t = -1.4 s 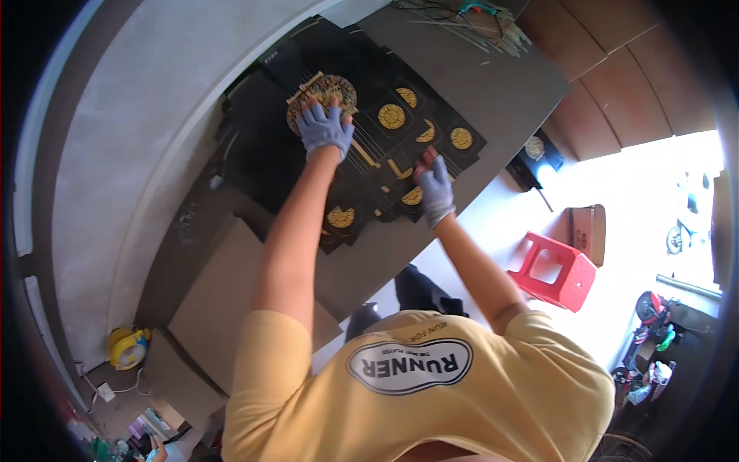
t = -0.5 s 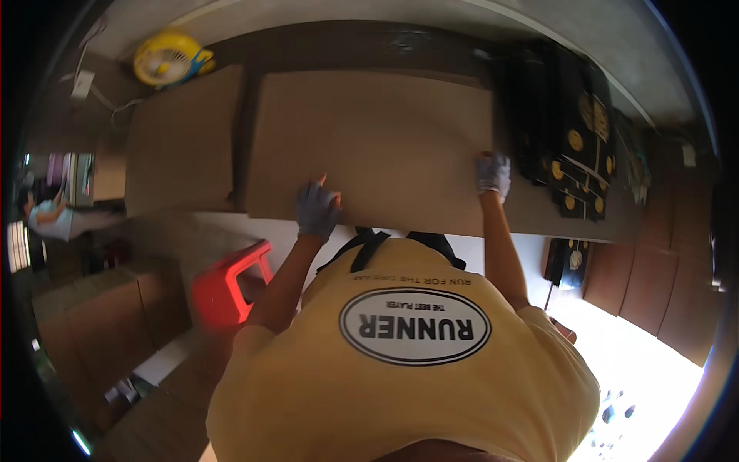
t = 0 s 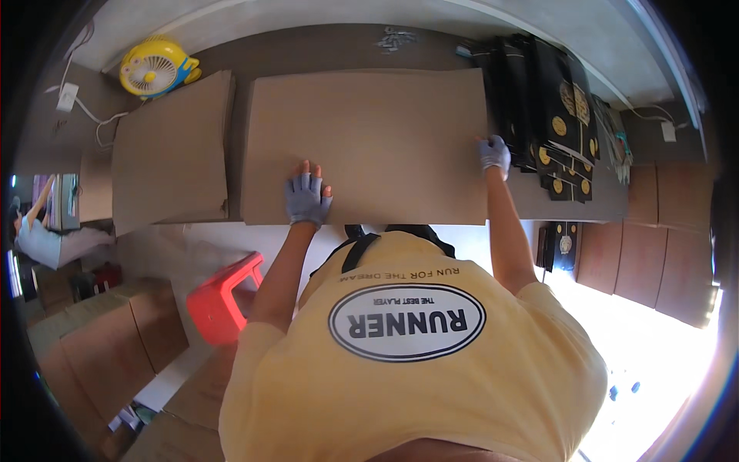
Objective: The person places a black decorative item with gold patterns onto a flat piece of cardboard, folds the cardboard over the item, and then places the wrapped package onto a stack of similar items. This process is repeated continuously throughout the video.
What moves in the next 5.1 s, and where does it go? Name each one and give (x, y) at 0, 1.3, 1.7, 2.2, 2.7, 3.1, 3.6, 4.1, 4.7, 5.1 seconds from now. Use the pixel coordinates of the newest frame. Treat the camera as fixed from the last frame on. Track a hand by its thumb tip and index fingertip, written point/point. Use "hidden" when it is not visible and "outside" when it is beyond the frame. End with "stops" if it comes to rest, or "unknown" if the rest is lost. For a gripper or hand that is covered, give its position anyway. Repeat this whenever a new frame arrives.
black and gold folding cardboard sheet with brown back: (367, 147) (401, 150) (400, 142) (401, 140) (400, 150) (395, 144) (394, 158) (398, 155) (414, 150) (411, 153)
left hand: (329, 187)/(320, 165) (383, 133)/(373, 113) (379, 122)/(368, 102) (379, 126)/(372, 106) (378, 123)/(371, 102) (403, 178)/(393, 153) (418, 202)/(409, 175) (413, 200)/(403, 174) (401, 204)/(397, 174) (404, 200)/(399, 172)
right hand: (480, 141)/(489, 143) (414, 124)/(424, 102) (408, 129)/(419, 107) (400, 140)/(410, 116) (401, 141)/(410, 116) (399, 152)/(406, 127) (315, 77)/(320, 55) (327, 234)/(315, 228) (424, 71)/(430, 55) (431, 237)/(434, 210)

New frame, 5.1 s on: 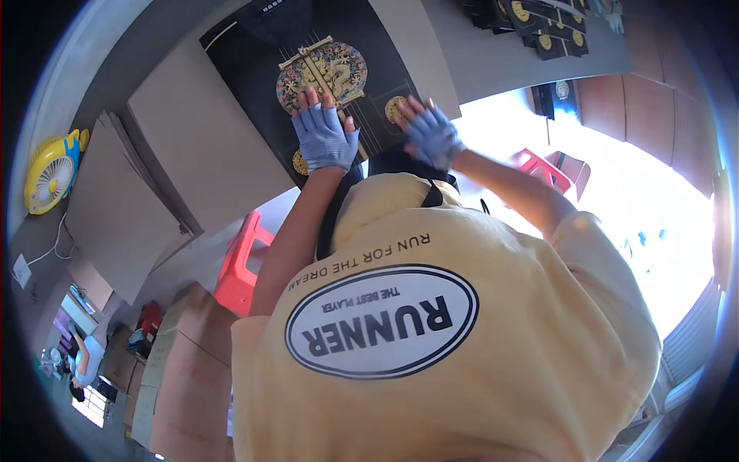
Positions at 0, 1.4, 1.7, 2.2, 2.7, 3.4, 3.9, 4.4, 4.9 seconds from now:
black and gold folding cardboard sheet with brown back: (321, 79) (319, 78) (321, 74) (344, 39) outside outside stops
black and gold folding cardboard sheet with brown back: hidden hidden hidden (220, 105) (220, 105) (283, 80) (313, 58) (333, 52) (340, 61)
left hand: (350, 118)/(328, 92) (294, 161)/(303, 155) (292, 159)/(296, 158) (291, 123)/(284, 104) outside (410, 98)/(387, 69) (249, 140)/(237, 133) (217, 145)/(195, 145) (227, 88)/(205, 81)
right hand: (403, 144)/(392, 112) (376, 103)/(365, 76) (375, 103)/(365, 76) (420, 50)/(439, 14) outside (429, 21)/(433, 13) (447, 9)/(450, 5) (471, 8)/(477, 4) outside

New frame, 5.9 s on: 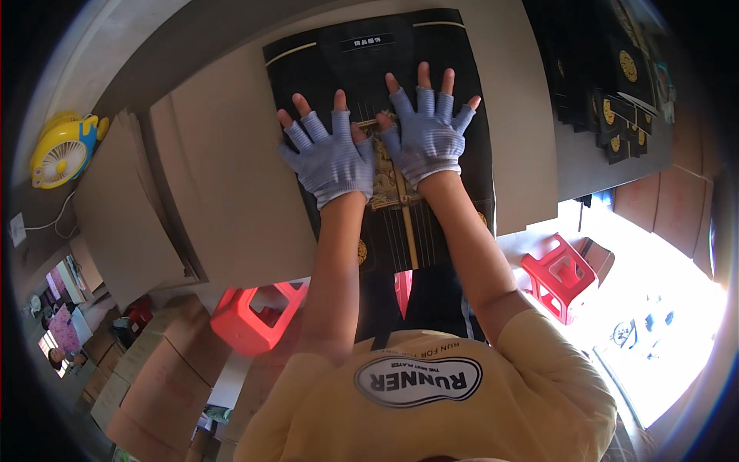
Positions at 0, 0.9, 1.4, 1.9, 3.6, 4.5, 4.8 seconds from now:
black and gold folding cardboard sheet with brown back: (387, 162) (384, 161) (393, 166) (409, 158) (593, 17) (634, 29) (634, 29)
black and gold folding cardboard sheet with brown back: hidden hidden hidden hidden (663, 120) (327, 164) (314, 136)
left hand: (350, 125)/(338, 92) (398, 191)/(385, 155) (416, 193)/(400, 160) (433, 188)/(410, 154) unknown
right hand: (383, 116)/(392, 77) (418, 94)/(421, 52) (311, 103)/(299, 71) (294, 293)/(280, 284) (591, 8)/outside (490, 113)/(504, 106) (486, 93)/(500, 87)

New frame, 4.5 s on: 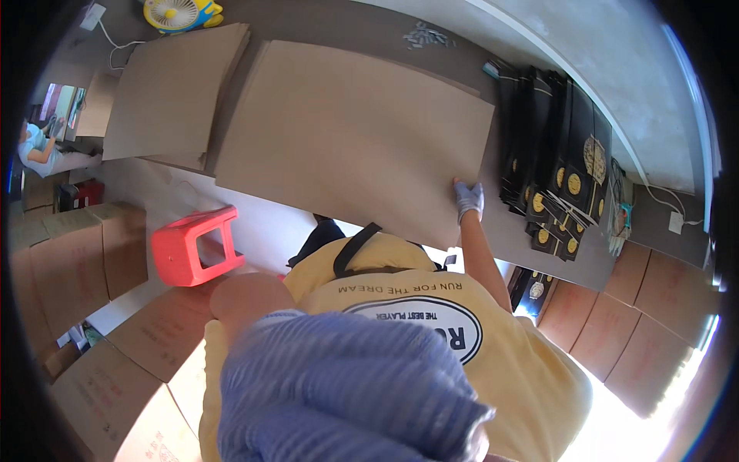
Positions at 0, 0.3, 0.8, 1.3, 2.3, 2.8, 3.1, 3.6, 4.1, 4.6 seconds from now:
black and gold folding cardboard sheet with brown back: (358, 139) (355, 127) (327, 114) (344, 105) (366, 132) (380, 131) (375, 133) (371, 123) (373, 124) (372, 137)
right hand: (457, 178)/(469, 180) (462, 168)/(474, 170) (454, 147)/(471, 142) (473, 153)/(482, 155) (494, 156)/(494, 157) (440, 108)/(451, 84) (397, 105)/(409, 82) (374, 118)/(389, 97) (378, 115)/(392, 96) (396, 158)/(407, 130)

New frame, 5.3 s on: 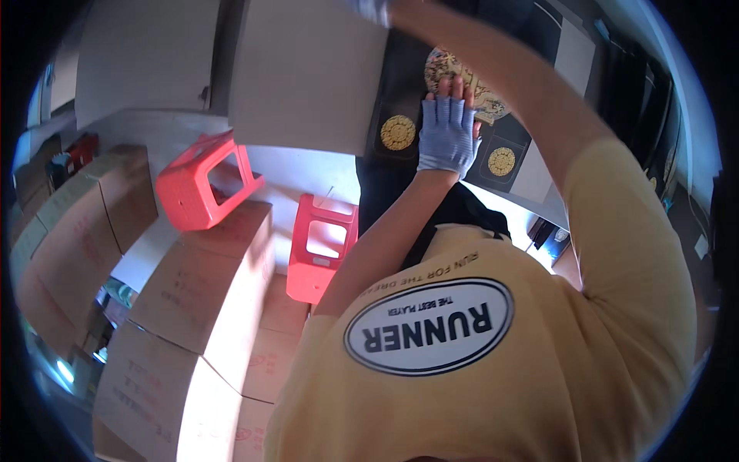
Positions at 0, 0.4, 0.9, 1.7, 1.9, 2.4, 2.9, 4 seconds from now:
black and gold folding cardboard sheet with brown back: (464, 83) (460, 74) (581, 108) (659, 144) stops
black and gold folding cardboard sheet with brown back: hidden hidden (498, 93) (498, 93) (463, 75) (455, 73) (489, 86) (495, 65)
left hand: (474, 123)/(462, 86) (467, 119)/(457, 84) (483, 161)/(499, 122) (417, 166)/(421, 131) (430, 164)/(434, 130) (364, 88)/(347, 64) (300, 45)/(275, 44) (425, 32)/(420, 0)
right hand: outside (391, 139)/(388, 116) (606, 172)/(631, 164) (638, 115)/(645, 113) (560, 98)/(564, 99) (580, 93)/(581, 94) (594, 95)/(594, 91) (465, 43)/(483, 17)

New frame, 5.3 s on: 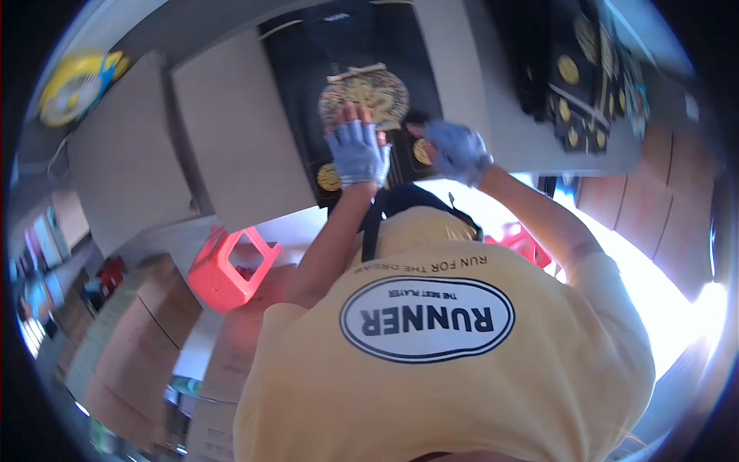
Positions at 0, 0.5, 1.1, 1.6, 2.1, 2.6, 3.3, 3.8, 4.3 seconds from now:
black and gold folding cardboard sheet with brown back: (364, 102) (370, 104) (362, 111) (587, 47) (588, 50) (598, 52) hidden hidden hidden
left hand: (379, 133)/(362, 108) (404, 141)/(383, 116) (384, 145)/(368, 124) (415, 154)/(410, 115) (342, 169)/(321, 143) (308, 137)/(283, 124) (279, 116)/(254, 117) (273, 120)/(256, 119) (274, 112)/(257, 107)
right hand: (423, 148)/(412, 132) (271, 168)/(263, 158) (416, 135)/(442, 112) (604, 90)/(618, 86) (576, 47)/(589, 43) (461, 60)/(479, 46) (466, 85)/(475, 65) (440, 77)/(441, 53) (416, 49)/(419, 24)

